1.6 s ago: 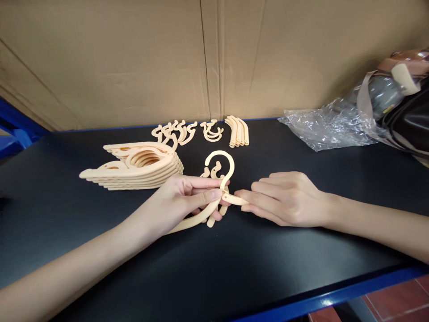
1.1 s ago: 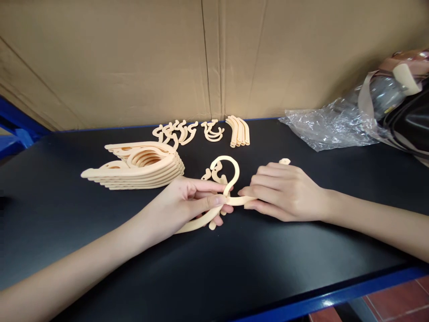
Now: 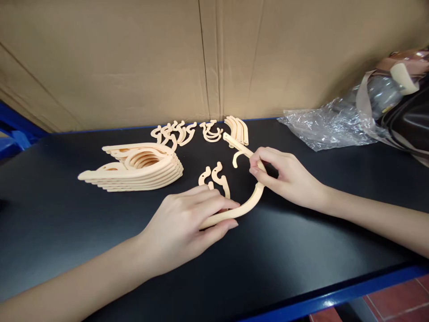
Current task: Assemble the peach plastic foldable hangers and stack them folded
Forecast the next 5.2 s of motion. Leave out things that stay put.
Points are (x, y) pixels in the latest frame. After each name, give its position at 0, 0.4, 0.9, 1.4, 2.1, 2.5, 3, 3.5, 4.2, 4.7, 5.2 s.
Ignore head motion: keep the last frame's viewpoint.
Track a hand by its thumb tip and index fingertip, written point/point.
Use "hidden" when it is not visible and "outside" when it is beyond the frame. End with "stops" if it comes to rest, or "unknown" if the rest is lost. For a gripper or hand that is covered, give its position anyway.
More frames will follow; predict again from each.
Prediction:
peach notched hanger end piece: (223, 183) (223, 183) (223, 183) (225, 203) (224, 212) (219, 212) (207, 191) (208, 195) (226, 212) (206, 195) (217, 205)
left hand: (233, 220)/(238, 210) (226, 210)/(237, 208) (229, 211)/(229, 191) (224, 214)/(236, 197) (225, 220)/(238, 202) (222, 205)/(234, 199) (214, 191)/(229, 200) (217, 194)/(232, 203) (232, 213)/(225, 215) (215, 195)/(208, 211) (234, 214)/(205, 224)
right hand: (253, 171)/(257, 174) (267, 165)/(255, 165) (268, 162)/(257, 165) (247, 188)/(232, 184) (248, 191)/(237, 193) (249, 192)/(236, 193) (248, 196)/(236, 193) (249, 195)/(236, 189) (247, 212)/(237, 209) (250, 201)/(244, 195) (245, 207)/(244, 204)

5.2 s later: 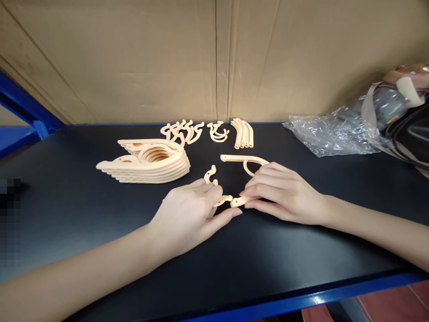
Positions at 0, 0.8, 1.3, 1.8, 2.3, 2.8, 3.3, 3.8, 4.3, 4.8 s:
peach foldable hanger body with hook: (256, 177) (255, 181) (257, 180) (257, 181) (254, 182) (268, 193) (270, 190) (272, 191) (266, 192) (262, 191)
peach notched hanger end piece: (222, 200) (226, 202) (226, 205) (198, 202) (198, 202) (213, 196) (239, 203) (250, 202) (249, 207) hidden
left hand: (238, 210)/(210, 217) (244, 211)/(218, 210) (240, 211)/(214, 212) (234, 207)/(213, 207) (232, 212)/(215, 211) (232, 232)/(231, 221) (229, 222)/(241, 220) (233, 236)/(242, 224) (239, 229)/(231, 221) (236, 208)/(236, 200)
right hand: (249, 203)/(247, 201) (247, 207)/(246, 204) (248, 207)/(247, 204) (247, 206)/(246, 205) (249, 209)/(245, 207) (251, 180)/(248, 183) (258, 162)/(256, 167) (254, 169)/(252, 173) (252, 175)/(246, 178) (253, 178)/(247, 180)

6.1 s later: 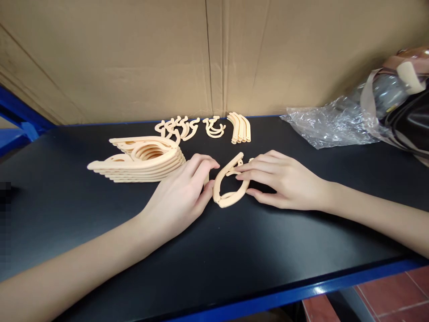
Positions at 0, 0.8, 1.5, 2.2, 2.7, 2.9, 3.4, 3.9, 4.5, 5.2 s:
peach foldable hanger body with hook: (229, 183) (224, 181) (222, 184) (224, 182) (222, 184) (222, 186) (211, 194) (209, 190) (199, 180) (199, 178)
peach notched hanger end piece: (233, 169) (229, 170) (222, 163) (224, 166) (224, 168) (223, 167) (222, 168) (218, 170) (204, 162) (204, 161)
peach notched hanger end piece: (206, 183) (221, 234) (245, 225) (270, 174) (269, 169) (271, 170) (267, 173) (258, 175) (261, 187) (260, 198)
left hand: (214, 180)/(217, 171) (230, 197)/(231, 186) (213, 185)/(226, 182) (214, 192)/(231, 189) (213, 195)/(225, 196) (213, 195)/(221, 200) (239, 233)/(239, 214) (238, 223)/(223, 218) (232, 205)/(226, 206) (231, 207)/(227, 209)
right hand: (249, 190)/(237, 179) (250, 195)/(236, 195) (257, 196)/(251, 203) (271, 173)/(273, 186) (270, 173)/(275, 174) (272, 177)/(279, 176) (265, 180)/(271, 182) (258, 183)/(246, 180) (262, 194)/(259, 202) (259, 204)/(257, 204)

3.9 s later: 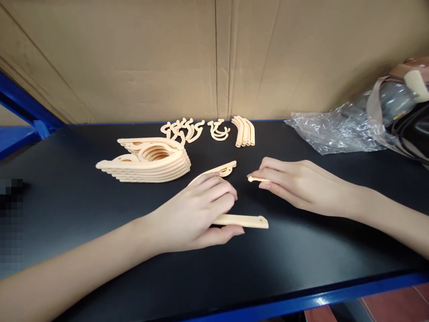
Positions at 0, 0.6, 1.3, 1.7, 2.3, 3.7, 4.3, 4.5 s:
peach foldable hanger body with hook: (213, 192) (204, 182) (204, 180) (204, 180) (205, 180) (207, 181) (207, 183) (223, 176)
peach notched hanger end piece: (223, 173) (209, 164) (210, 163) (211, 163) (212, 163) (213, 164) (215, 165) (228, 146)
peach notched hanger end piece: (263, 180) (266, 191) (265, 203) (264, 206) (262, 206) (260, 209) (261, 216) (261, 238)
left hand: (242, 227)/(227, 221) (236, 209)/(229, 209) (235, 211)/(231, 213) (235, 212)/(230, 215) (234, 211)/(229, 213) (234, 213)/(227, 216) (235, 215)/(226, 218) (242, 235)/(231, 210)
right hand: (263, 187)/(250, 183) (267, 199)/(263, 207) (264, 208)/(260, 209) (262, 212)/(264, 208) (261, 209)/(263, 208) (257, 220)/(261, 202) (259, 230)/(263, 207) (260, 250)/(265, 225)

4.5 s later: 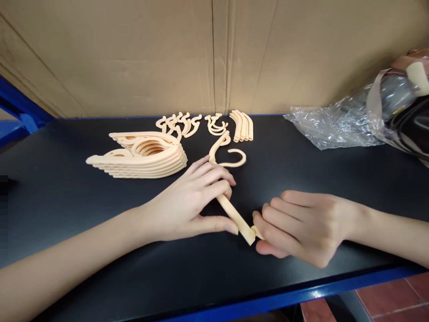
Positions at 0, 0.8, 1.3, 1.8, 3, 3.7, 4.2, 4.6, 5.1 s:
peach foldable hanger body with hook: (220, 172) (219, 185) (221, 182) (253, 193) (247, 198) (243, 195) (226, 152) (137, 130) (141, 140)
peach notched hanger end piece: (225, 140) (231, 153) (230, 154) (230, 176) (222, 202) (221, 202) (192, 165) (106, 138) (111, 147)
peach notched hanger end piece: (259, 233) (235, 219) (246, 214) (252, 165) (227, 184) (223, 184) (195, 141) (113, 124) (118, 134)
left hand: (239, 231)/(228, 206) (216, 182)/(223, 186) (205, 185)/(227, 192) (215, 186)/(230, 175) (236, 219)/(236, 174) (239, 223)/(234, 175) (211, 180)/(214, 130) (128, 144)/(130, 116) (133, 150)/(136, 126)
right hand: (258, 245)/(262, 221) (247, 263)/(246, 220) (260, 239)/(232, 229) (263, 168)/(251, 172) (255, 235)/(234, 187) (252, 218)/(242, 181) (266, 189)/(262, 152) (248, 185)/(240, 160) (248, 186)/(238, 163)

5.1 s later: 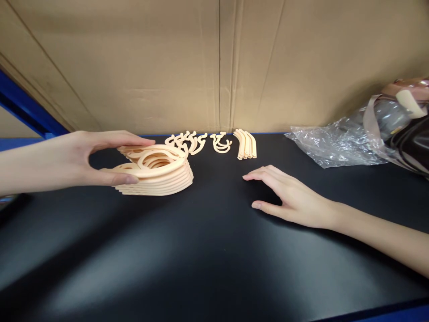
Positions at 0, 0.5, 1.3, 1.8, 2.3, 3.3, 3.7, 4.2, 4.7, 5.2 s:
peach notched hanger end piece: (200, 144) (200, 144) (200, 144) (200, 144) (200, 144) hidden hidden (216, 149) (233, 185) (243, 230)
peach notched hanger end piece: (193, 143) (193, 143) (193, 143) (193, 143) (193, 143) (193, 143) (194, 142) (205, 151) (222, 185) (228, 186)
left hand: (149, 170)/(150, 146) (151, 174)/(151, 148) (144, 179)/(147, 145) (137, 174)/(150, 127) (221, 242)/(240, 222) (222, 241)/(238, 217) (222, 240)/(238, 217) (222, 241)/(238, 218) (220, 224)/(230, 208) (233, 213)/(230, 205)
right hand: (255, 205)/(244, 181) (255, 204)/(244, 185) (255, 205)/(244, 187) (255, 205)/(244, 188) (254, 204)/(244, 188) (196, 145)/(200, 146) (195, 153)/(198, 148) (207, 169)/(208, 159) (244, 219)/(233, 206) (255, 210)/(251, 204)

